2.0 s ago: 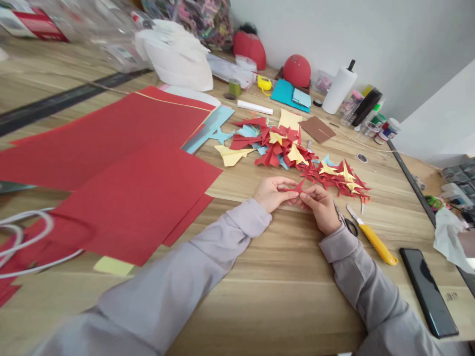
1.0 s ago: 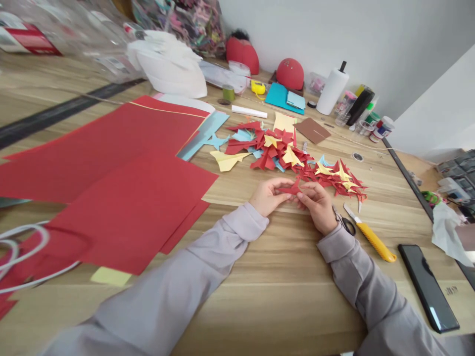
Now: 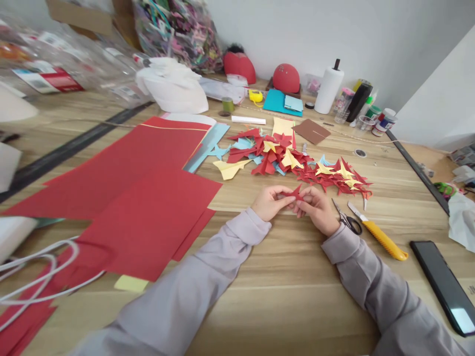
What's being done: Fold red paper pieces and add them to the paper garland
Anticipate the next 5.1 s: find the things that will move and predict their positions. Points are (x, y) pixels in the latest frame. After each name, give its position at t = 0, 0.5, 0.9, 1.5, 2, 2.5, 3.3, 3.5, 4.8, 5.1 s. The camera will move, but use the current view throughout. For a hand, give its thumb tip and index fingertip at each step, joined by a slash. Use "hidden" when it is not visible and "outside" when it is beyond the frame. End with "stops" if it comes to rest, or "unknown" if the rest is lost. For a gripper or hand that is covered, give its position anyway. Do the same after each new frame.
left hand: (300, 199)/(298, 195) (300, 201)/(295, 197) (301, 201)/(295, 196) (298, 201)/(294, 197) (297, 200)/(295, 195) (298, 199)/(295, 195) (292, 194)/(294, 191) (290, 194)/(294, 190) (297, 199)/(296, 195) (296, 195)/(298, 193)

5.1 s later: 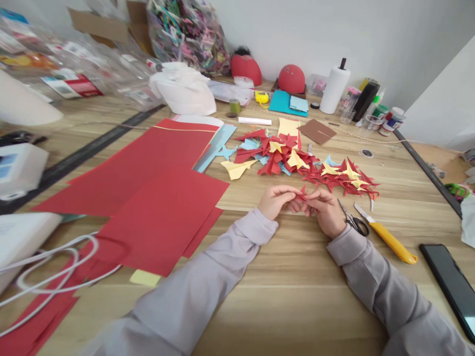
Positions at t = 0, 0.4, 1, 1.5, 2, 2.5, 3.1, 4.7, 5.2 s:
left hand: (302, 195)/(304, 194) (307, 200)/(304, 194) (307, 201)/(304, 195) (307, 200)/(303, 195) (306, 200)/(302, 195) (303, 198)/(300, 191) (305, 195)/(300, 190) (298, 188)/(294, 182) (298, 188)/(296, 184)
right hand: (306, 200)/(307, 201) (305, 200)/(305, 197) (308, 198)/(308, 197) (303, 198)/(306, 201) (304, 199)/(305, 204) (305, 198)/(306, 202) (327, 191)/(333, 190) (376, 196)/(377, 190) unknown

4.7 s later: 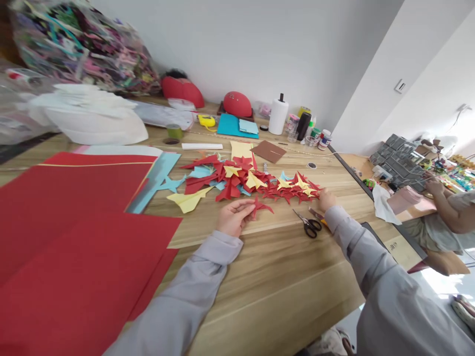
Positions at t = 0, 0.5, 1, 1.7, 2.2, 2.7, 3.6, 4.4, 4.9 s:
small orange-handled scissors: (321, 196) hidden hidden (370, 223) stops

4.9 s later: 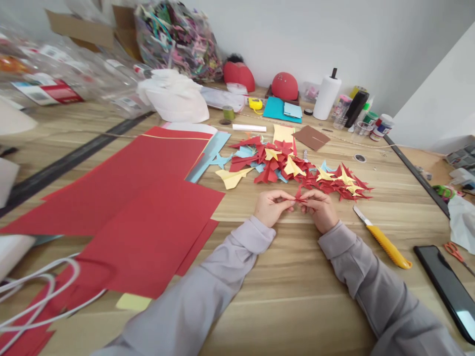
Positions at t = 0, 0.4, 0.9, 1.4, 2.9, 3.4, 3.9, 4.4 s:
left hand: (298, 202)/(296, 200) (297, 200)/(298, 198) (297, 199)/(296, 197) (297, 200)/(297, 199) (292, 192)/(293, 187) (298, 197)/(293, 194) (293, 189)/(291, 189) (294, 194)/(290, 187)

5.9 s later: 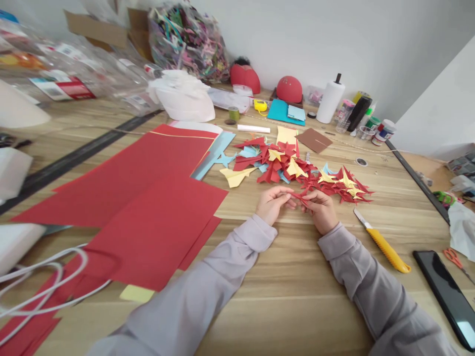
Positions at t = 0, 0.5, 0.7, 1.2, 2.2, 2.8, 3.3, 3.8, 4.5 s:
left hand: (295, 195)/(294, 192) (292, 190)/(293, 189) (302, 199)/(295, 191) (299, 199)/(293, 190) (301, 202)/(294, 191) (299, 198)/(290, 184) (298, 197)/(290, 185) (300, 198)/(293, 190) (295, 193)/(292, 189)
right hand: (303, 202)/(306, 200) (303, 201)/(306, 200) (301, 202)/(304, 202) (302, 201)/(305, 198) (304, 200)/(306, 197) (300, 200)/(304, 198) (299, 201)/(301, 203) stops

